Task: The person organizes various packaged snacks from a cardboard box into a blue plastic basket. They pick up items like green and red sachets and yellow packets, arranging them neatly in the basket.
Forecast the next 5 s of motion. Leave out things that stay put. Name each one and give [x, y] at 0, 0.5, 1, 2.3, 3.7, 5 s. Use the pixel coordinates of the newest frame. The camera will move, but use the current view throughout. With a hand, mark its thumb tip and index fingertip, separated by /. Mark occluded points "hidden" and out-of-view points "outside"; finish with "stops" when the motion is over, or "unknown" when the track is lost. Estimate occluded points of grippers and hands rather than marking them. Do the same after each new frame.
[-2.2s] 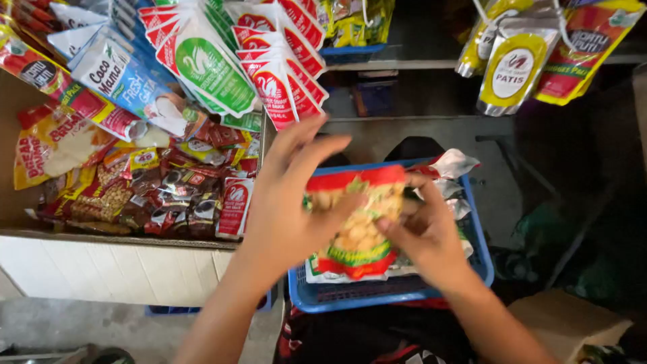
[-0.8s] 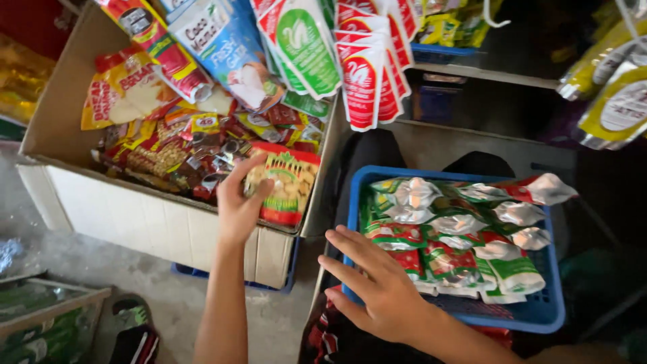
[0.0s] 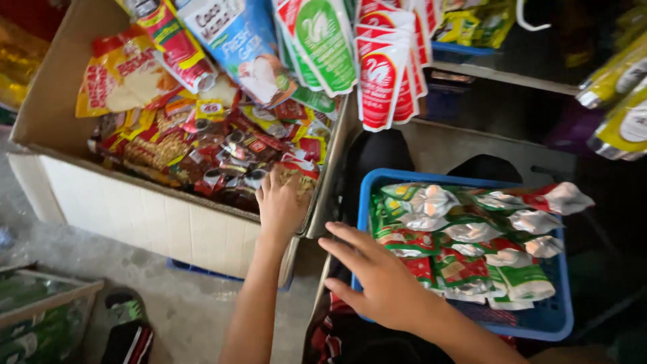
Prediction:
red mushroom pouch: [297, 180] [318, 215] hidden hidden hidden hidden
green pineapple tidbits pouch: [414, 200] [417, 229] [348, 188] [294, 198] hidden hidden
green Original tomato sauce pouch: [406, 220] [406, 220] [406, 220] [415, 216] [293, 192] [309, 191]
red mushroom pouch: [548, 199] [548, 199] [548, 199] [548, 199] [548, 199] [540, 219]
left hand: [309, 195]/[301, 176] [411, 235]/[429, 216] [340, 207]/[320, 162] [414, 208]/[416, 185] [288, 198]/[290, 171] [535, 225]/[542, 199]
right hand: [329, 285]/[323, 243] [444, 261]/[457, 216] [347, 279]/[345, 244] [474, 213]/[472, 169] [319, 240]/[304, 207] [564, 231]/[581, 202]

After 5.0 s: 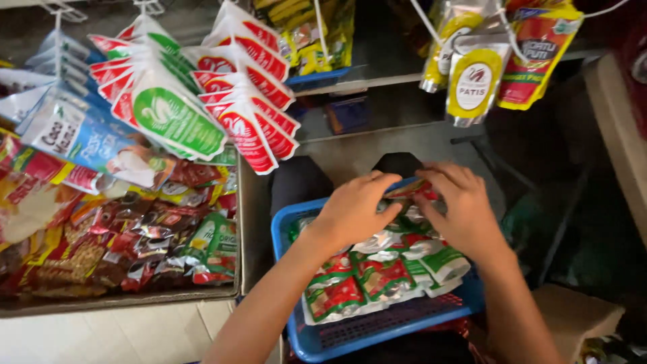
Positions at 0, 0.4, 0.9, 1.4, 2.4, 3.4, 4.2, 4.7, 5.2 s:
red mushroom pouch: [417, 190] [424, 188] [196, 227] [175, 238] [175, 246] stops
green pineapple tidbits pouch: [310, 227] [310, 227] [310, 227] [310, 227] [316, 221] [178, 251] [164, 249] [160, 261] [160, 261]
green pineapple tidbits pouch: [374, 213] [374, 213] [374, 213] [374, 213] [374, 213] [374, 213] [374, 213] [320, 229] [357, 207]
left hand: [397, 202]/[397, 177] [394, 192]/[407, 172] [204, 237]/[193, 208] [167, 253]/[159, 236] [283, 253]/[276, 219] [175, 289]/[138, 250] [190, 271]/[155, 252] [291, 243]/[282, 211] [351, 242]/[340, 215]
right hand: [422, 197]/[423, 170] [418, 195]/[424, 181] [229, 303]/[201, 265] [194, 296]/[180, 256] [296, 278]/[280, 246] [200, 273]/[166, 257] [211, 267]/[184, 250] [314, 248]/[290, 218] [358, 232]/[344, 211]

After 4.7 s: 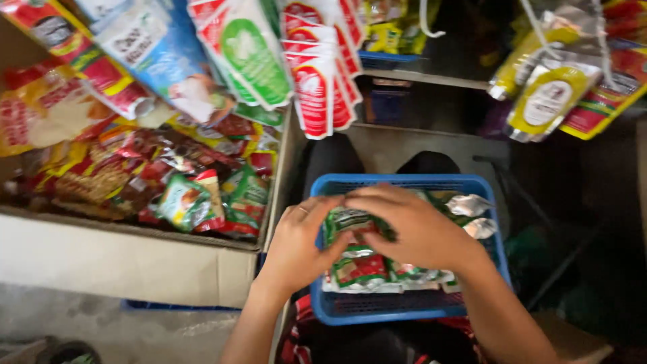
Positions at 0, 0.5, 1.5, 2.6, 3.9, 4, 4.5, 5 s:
green pineapple tidbits pouch: [354, 220] [392, 205] [185, 175] [187, 191] stops
green and white sauce pouch: [355, 208] [355, 208] [355, 208] [364, 221] [232, 187] [221, 186] [211, 193] [204, 180]
left hand: [342, 229]/[340, 195] [395, 240]/[388, 211] [194, 213]/[183, 205] [388, 252]/[373, 209] [209, 212]/[183, 198] [210, 213]/[166, 199] [201, 204]/[174, 191] [201, 190]/[174, 175]
right hand: [366, 239]/[348, 203] [404, 232]/[396, 208] [215, 212]/[186, 189] [375, 230]/[371, 195] [255, 205]/[231, 160] [240, 204]/[215, 168] [228, 202]/[205, 180] [229, 202]/[222, 177]

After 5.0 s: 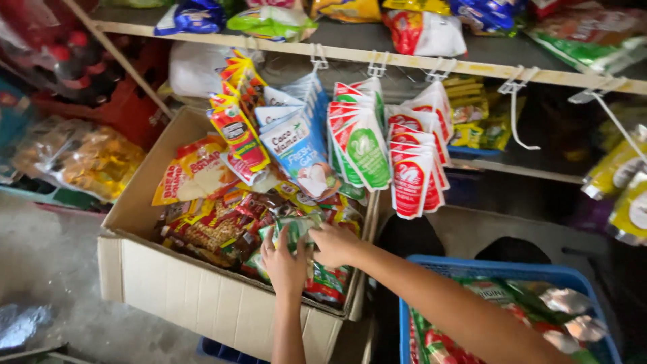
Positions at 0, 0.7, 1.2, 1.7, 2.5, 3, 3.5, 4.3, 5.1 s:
green Original tomato sauce pouch: [485, 296] [485, 296] [502, 325] [493, 296] [294, 224] [281, 218] [291, 213] hidden hidden
green Original tomato sauce pouch: hidden hidden [491, 349] [491, 349] [491, 349] [491, 349] [484, 334] [471, 308] [459, 313]
left hand: [302, 240]/[285, 225] [485, 323]/[490, 271] [511, 334]/[522, 292] [500, 312]/[479, 286] [285, 225]/[277, 217] [285, 218]/[268, 207] [313, 211]/[299, 196] [469, 301]/[483, 282] [473, 339]/[488, 298]
right hand: [320, 254]/[316, 232] [488, 344]/[492, 298] [523, 330]/[534, 328] [503, 289]/[508, 281] [305, 240]/[299, 214] [297, 236]/[290, 211] [325, 236]/[323, 222] [480, 324]/[478, 296] [495, 327]/[487, 312]

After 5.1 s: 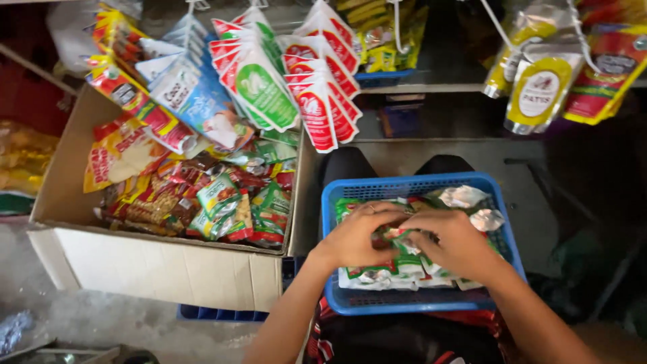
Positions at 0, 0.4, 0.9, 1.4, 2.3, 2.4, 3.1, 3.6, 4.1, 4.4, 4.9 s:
green Original tomato sauce pouch: [389, 235] [315, 201] [239, 174] [242, 176] [237, 175] stops
green pineapple tidbits pouch: [457, 197] [457, 197] [457, 197] [457, 197] [455, 215] [451, 218] [384, 200] [209, 181] [191, 211] [196, 210] [187, 215]
left hand: [394, 253]/[405, 215] [301, 213]/[307, 189] [242, 204]/[242, 188] [247, 202]/[243, 183] [438, 218]/[444, 191] [435, 216]/[444, 195] [368, 210]/[386, 181] [208, 199]/[205, 186] [206, 215]/[190, 207] [212, 216]/[195, 211] [283, 171]/[282, 156]
right hand: [412, 239]/[404, 227] [310, 210]/[303, 186] [259, 211]/[246, 189] [260, 218]/[262, 195] [447, 226]/[446, 196] [447, 217]/[453, 192] [379, 219]/[390, 192] [235, 219]/[209, 202] [226, 233]/[205, 215] [236, 235]/[219, 222] [308, 213]/[295, 188]

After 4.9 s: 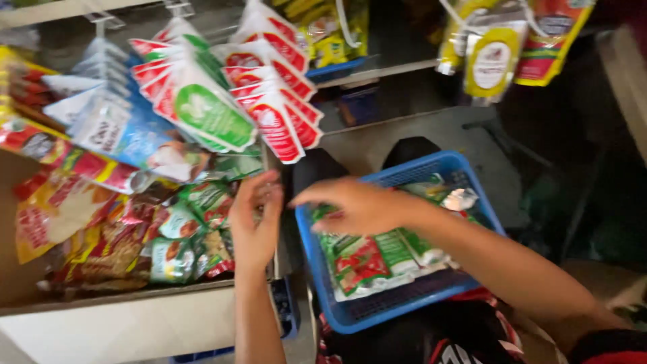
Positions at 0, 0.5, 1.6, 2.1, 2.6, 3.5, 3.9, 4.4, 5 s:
green pineapple tidbits pouch: [450, 197] [438, 205] [236, 202] [220, 224] [217, 229] [218, 241] [218, 241] [218, 241] hidden
green Original tomato sauce pouch: [354, 258] [354, 258] [354, 258] [354, 258] [354, 258] [362, 235] [356, 243] [244, 238] [195, 239]
left hand: [276, 191]/[271, 174] [426, 205]/[429, 190] [226, 214]/[234, 203] [214, 244]/[204, 229] [225, 236]/[209, 227] [362, 238]/[336, 248] [366, 265]/[322, 232] [261, 246]/[240, 232] [214, 254]/[178, 246]
right hand: [317, 233]/[295, 207] [447, 226]/[446, 193] [260, 247]/[232, 224] [253, 258]/[224, 242] [253, 274]/[252, 255] [376, 250]/[373, 212] [378, 270]/[375, 189] [276, 253]/[246, 201] [248, 251]/[212, 252]

